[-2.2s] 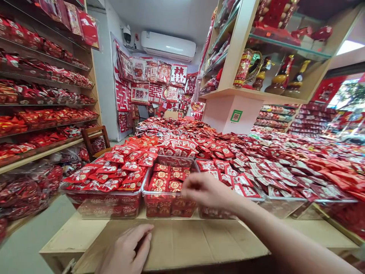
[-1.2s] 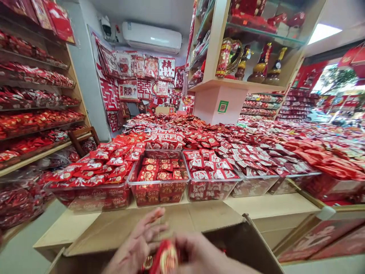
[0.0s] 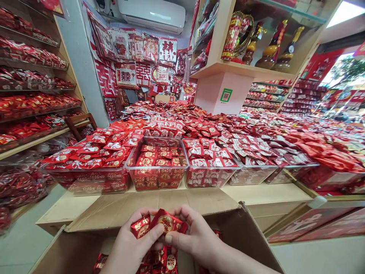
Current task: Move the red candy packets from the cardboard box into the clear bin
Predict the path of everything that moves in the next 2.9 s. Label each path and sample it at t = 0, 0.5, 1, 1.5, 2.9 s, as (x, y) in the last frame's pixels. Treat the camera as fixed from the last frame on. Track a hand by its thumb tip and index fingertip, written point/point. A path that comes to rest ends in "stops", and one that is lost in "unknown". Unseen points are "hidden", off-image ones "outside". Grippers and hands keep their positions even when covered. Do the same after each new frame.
red candy packet with gold emblem: (167, 224) (164, 223) (153, 151) (148, 162) hidden
red candy packet with gold emblem: (141, 226) (138, 226) (117, 201) (116, 202) (112, 199)
left hand: (166, 222)/(158, 214) (161, 221)/(157, 211) (131, 195)/(130, 189) (129, 196)/(131, 192) (127, 194)/(127, 189)
right hand: (164, 241)/(169, 221) (168, 233)/(170, 225) (155, 149)/(150, 147) (152, 167)/(151, 169) (151, 166)/(154, 168)

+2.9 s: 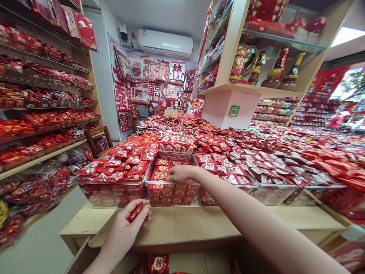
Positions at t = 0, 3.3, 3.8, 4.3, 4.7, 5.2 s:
heap of red candy packets: (159, 266) (159, 266) (159, 266) outside outside outside
right hand: (169, 180)/(171, 183) (251, 273)/outside outside outside outside outside

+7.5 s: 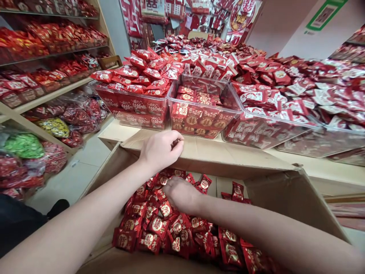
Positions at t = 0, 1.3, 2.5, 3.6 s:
heap of red candy packets: (174, 219) (176, 213) (177, 211) (178, 206)
right hand: (167, 198)/(167, 197) (195, 216)/(188, 217) (197, 212)/(193, 206) (207, 246)/(209, 239)

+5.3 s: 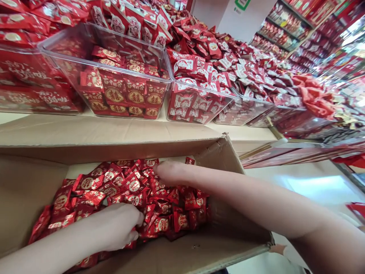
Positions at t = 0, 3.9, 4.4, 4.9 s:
heap of red candy packets: (128, 198) (134, 204) stops
left hand: (134, 231)/(134, 236) (123, 210)/(141, 191) (103, 247)/(119, 225) unknown
right hand: (164, 183)/(162, 180) (166, 202)/(151, 193) (184, 193)/(179, 191) (175, 191)/(175, 189)

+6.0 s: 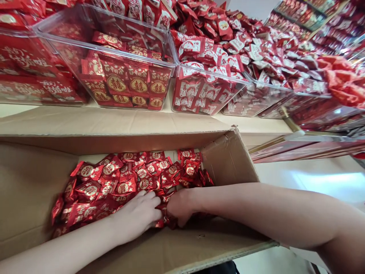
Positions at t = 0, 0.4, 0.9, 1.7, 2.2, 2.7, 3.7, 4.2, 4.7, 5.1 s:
small stack of red candy packets: hidden hidden hidden hidden hidden hidden hidden hidden (116, 162) (109, 153)
heap of red candy packets: (134, 186) (138, 193) (134, 201) (132, 206) (125, 207) (123, 205) (131, 200) (137, 187) (89, 143) (89, 143)
left hand: (157, 218)/(157, 223) (147, 192)/(152, 194) (146, 173)/(146, 175) (143, 162)/(143, 165) (104, 177)/(104, 176) (120, 174)/(117, 175) (126, 255)/(147, 212) (113, 192)/(126, 180) (121, 170)/(124, 144) (102, 146)/(112, 134)
right hand: (180, 225)/(176, 217) (178, 228)/(179, 218) (175, 210)/(173, 209) (150, 166)/(151, 162) (155, 175)/(153, 170) (164, 180)/(163, 179) (171, 183)/(167, 180) (135, 176)/(133, 171) (103, 154)/(106, 172) (112, 133)/(109, 148)

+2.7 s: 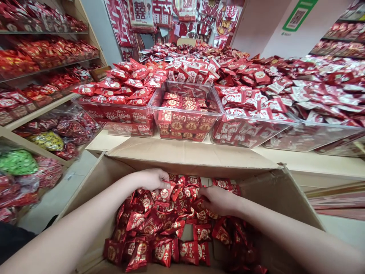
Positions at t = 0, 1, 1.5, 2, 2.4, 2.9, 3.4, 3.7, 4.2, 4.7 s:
small stack of red candy packets: hidden hidden hidden (184, 183) (182, 176) (172, 176) (169, 163) (167, 143) (164, 144) (170, 158)
heap of red candy packets: (174, 219) (181, 217) (188, 206) (182, 171) stops
left hand: (169, 190)/(166, 190) (178, 269)/(191, 234) (171, 205)/(178, 197) (189, 190)/(184, 169) (178, 170)/(177, 160) unknown
right hand: (205, 205)/(203, 204) (212, 210)/(206, 206) (181, 195)/(178, 190) (185, 177)/(178, 189) (192, 165)/(182, 172) (174, 185)/(175, 172) (174, 163)/(177, 160) (172, 154)/(179, 145) (168, 152)/(168, 148) (171, 169)/(176, 158)

